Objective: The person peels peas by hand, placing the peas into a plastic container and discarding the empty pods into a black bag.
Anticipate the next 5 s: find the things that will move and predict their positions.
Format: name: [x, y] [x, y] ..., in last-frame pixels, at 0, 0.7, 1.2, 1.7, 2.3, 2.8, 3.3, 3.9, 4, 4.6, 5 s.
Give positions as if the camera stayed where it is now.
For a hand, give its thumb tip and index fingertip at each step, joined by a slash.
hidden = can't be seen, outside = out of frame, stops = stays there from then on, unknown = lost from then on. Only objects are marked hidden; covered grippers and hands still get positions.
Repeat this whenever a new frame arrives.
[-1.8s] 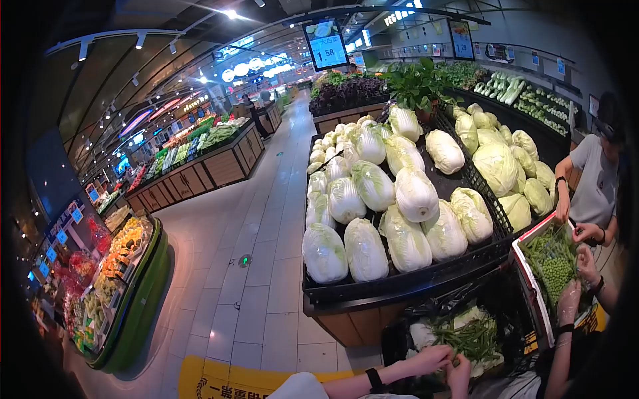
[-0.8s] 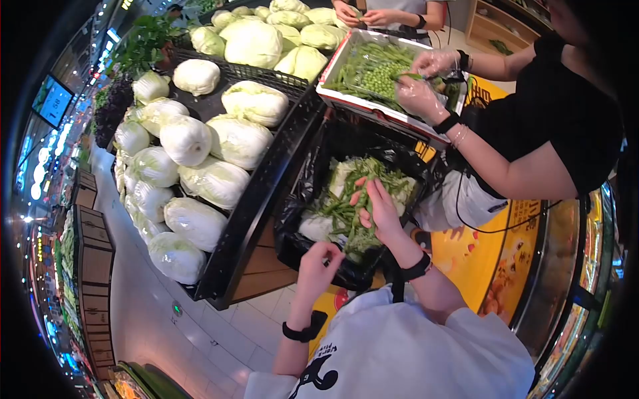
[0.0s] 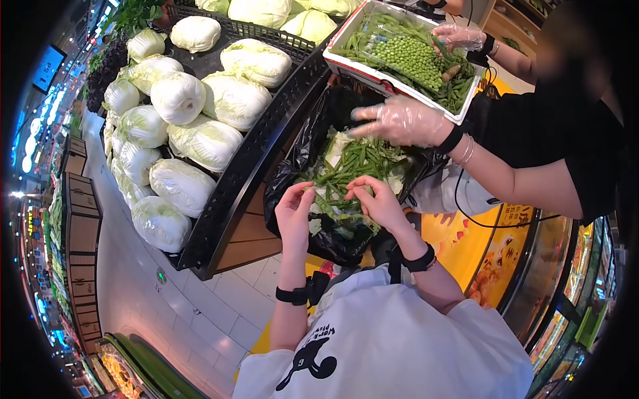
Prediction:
green pea pod: [344, 197] [329, 199] [336, 189] [346, 187] [354, 196] [358, 199] [356, 201] [357, 196] [358, 194] [365, 189] hidden
left hand: [311, 190]/[311, 184] [324, 192]/[321, 188] [331, 186]/[332, 179] [337, 183]/[332, 184] [343, 197]/[347, 190] [349, 200]/[351, 202] [355, 203]/[356, 206] [352, 204]/[359, 202] [350, 202]/[359, 201] [357, 197]/[366, 195] [324, 140]/[334, 143]
right hand: [355, 188]/[350, 186] [337, 204]/[334, 205] [345, 192]/[346, 196] [345, 192]/[347, 191] [356, 195]/[363, 196] [356, 198]/[359, 196] [359, 200]/[358, 193] [361, 191]/[360, 188] [362, 187]/[362, 184] [371, 180]/[367, 177] [380, 174]/[388, 151]

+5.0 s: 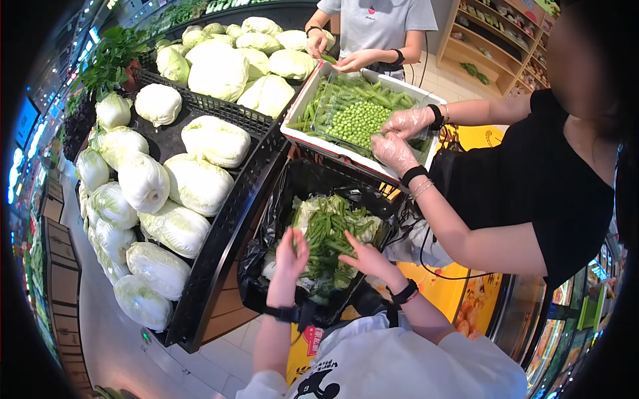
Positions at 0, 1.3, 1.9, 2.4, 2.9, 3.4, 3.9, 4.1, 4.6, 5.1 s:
green pea pod: hidden [315, 274] [295, 293] [301, 299] [315, 298] [312, 298] [307, 297] [308, 297] [317, 312] [318, 314]
left hand: [287, 228]/[296, 231] [317, 281]/[315, 272] [284, 296]/[283, 291] [294, 303]/[293, 300] [307, 303]/[306, 302] [302, 301]/[299, 298] [298, 299]/[293, 299] [297, 297]/[292, 297] [309, 312]/[311, 306] [311, 321]/[314, 315]
right hand: [343, 256]/[349, 231] [312, 258]/[301, 247] [300, 301]/[305, 293] [310, 303]/[312, 297] [322, 303]/[327, 298] [316, 306]/[318, 295] [309, 306]/[311, 297] [310, 304]/[312, 297] [324, 318]/[320, 309] [327, 314]/[329, 316]

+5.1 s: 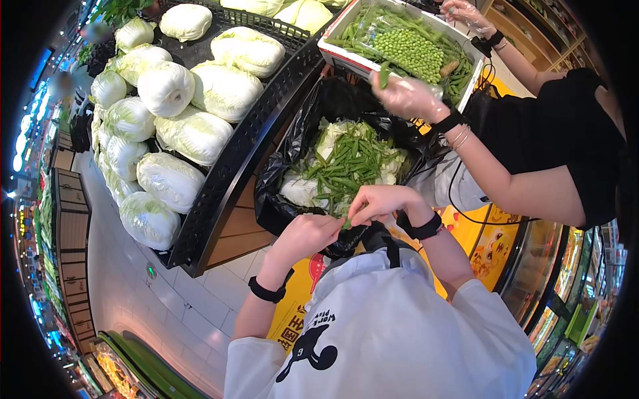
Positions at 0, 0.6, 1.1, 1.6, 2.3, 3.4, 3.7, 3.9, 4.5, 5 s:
green pea pod: [346, 223] [344, 228] [342, 202] [351, 210] [342, 200] [342, 187] [340, 186] [343, 181] [347, 190] [350, 193]
left hand: [338, 231]/[342, 223] [332, 231]/[334, 230] [327, 216]/[326, 213] [342, 229]/[343, 229] [335, 211]/[332, 205] [334, 189]/[337, 180] [338, 182]/[334, 173] [339, 182]/[336, 173] [342, 179]/[342, 175] [348, 183]/[347, 179]
right hand: [356, 225]/[356, 229] [355, 231]/[350, 232] [342, 200]/[338, 203] [346, 210]/[349, 224] [342, 198]/[339, 200] [343, 190]/[341, 187] [339, 190]/[339, 185] [341, 189]/[344, 180] [353, 174]/[354, 177] [351, 172]/[353, 180]

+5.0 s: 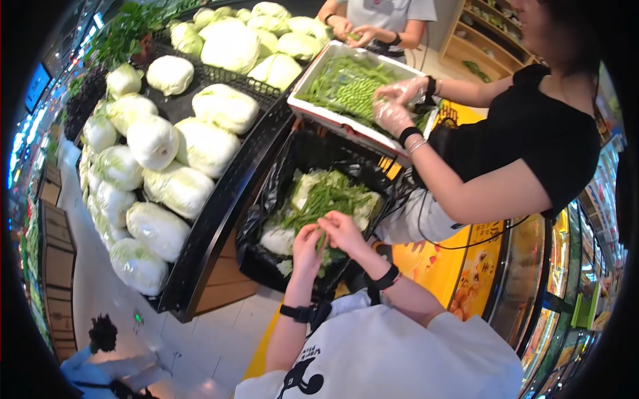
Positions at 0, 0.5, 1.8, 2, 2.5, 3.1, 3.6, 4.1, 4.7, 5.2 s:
green pea pod: hidden hidden hidden hidden hidden [371, 203] hidden hidden [302, 288] [310, 305]
handful of shelled peas: hidden hidden [298, 250] [299, 254] [324, 129] hidden hidden hidden hidden hidden
left hand: [319, 229]/[318, 225] [318, 233]/[321, 219] [304, 243]/[302, 220] [303, 249]/[302, 234] [324, 110]/[330, 109] [331, 173]/[331, 159] [359, 272]/[354, 250] [338, 293]/[336, 271] [298, 308]/[301, 314] [308, 316]/[303, 315]
right hand: [321, 220]/[323, 227] [323, 214]/[329, 217] [345, 204]/[345, 204] [345, 212]/[343, 211] [371, 216]/[366, 217] [367, 186]/[359, 188] [288, 264]/[288, 260] [311, 281]/[295, 268] [318, 281]/[319, 248] [312, 283]/[307, 290]

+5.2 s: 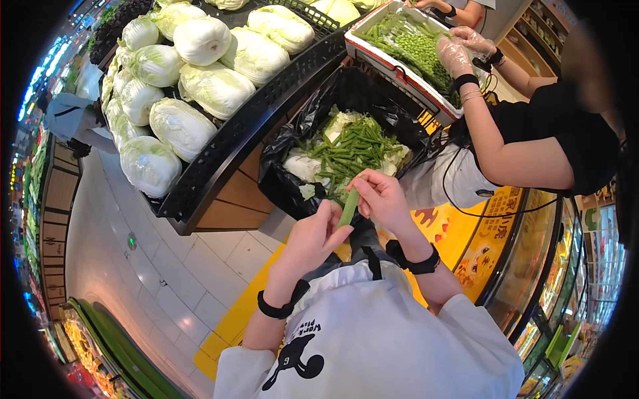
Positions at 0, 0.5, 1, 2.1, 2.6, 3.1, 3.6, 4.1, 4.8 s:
green pea pod: [348, 207] [349, 211] [347, 200] [344, 175] [339, 169] [332, 160] [347, 150] [349, 159] [333, 176]
left hand: [343, 221]/[335, 220] [354, 223]/[344, 219] [347, 210]/[338, 207] [347, 184]/[334, 188] [338, 168]/[337, 162] [328, 149]/[331, 149] [346, 141]/[345, 141] [344, 151]/[341, 151] [322, 158]/[324, 159]
right hand: [357, 181]/[349, 189] [354, 199]/[357, 203] [354, 184]/[353, 191] [352, 168]/[351, 169] [349, 167]/[350, 173] [342, 149]/[339, 150] [357, 134]/[346, 132] [363, 140]/[356, 146] [341, 162]/[333, 164]

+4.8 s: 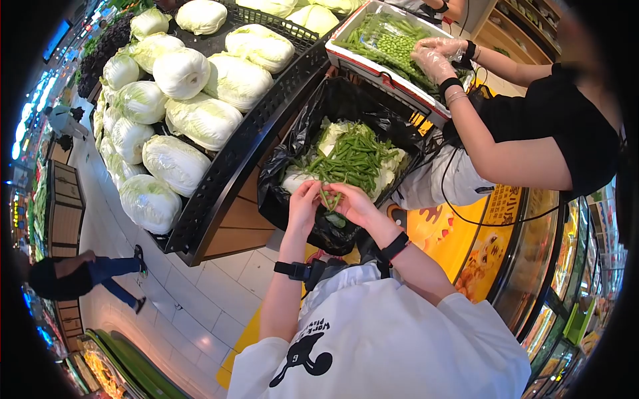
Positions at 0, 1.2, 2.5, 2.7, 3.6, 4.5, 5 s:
green pea pod: [329, 199] [329, 206] [352, 183] [348, 182] hidden hidden hidden
left hand: [316, 182]/[319, 182] [321, 182]/[328, 185] [354, 188]/[349, 183] [345, 180]/[343, 180] [306, 160]/[312, 177] [283, 206]/[285, 200] [286, 215]/[284, 207]
right hand: [335, 184]/[328, 187] [335, 194]/[327, 196] [367, 154]/[364, 172] [358, 148]/[354, 165] [375, 41]/[370, 41] [334, 17]/[334, 10] [337, 36]/[337, 37]

